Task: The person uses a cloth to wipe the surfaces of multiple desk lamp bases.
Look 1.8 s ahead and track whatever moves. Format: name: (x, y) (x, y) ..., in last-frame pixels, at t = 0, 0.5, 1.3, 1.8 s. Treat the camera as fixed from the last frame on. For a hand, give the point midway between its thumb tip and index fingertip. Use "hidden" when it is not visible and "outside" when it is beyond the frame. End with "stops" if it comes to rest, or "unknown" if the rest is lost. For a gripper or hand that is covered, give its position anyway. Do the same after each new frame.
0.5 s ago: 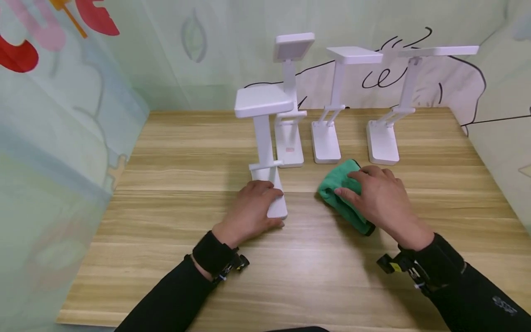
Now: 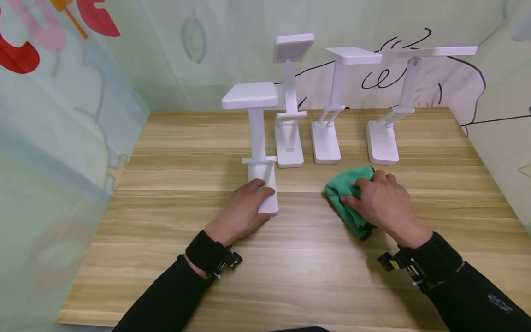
white folding desk lamp: (259, 149) (235, 128) (226, 104) (226, 103)
left hand: (277, 203) (256, 182) (248, 159) (249, 158)
right hand: (357, 193) (354, 191) (351, 190) (344, 188)

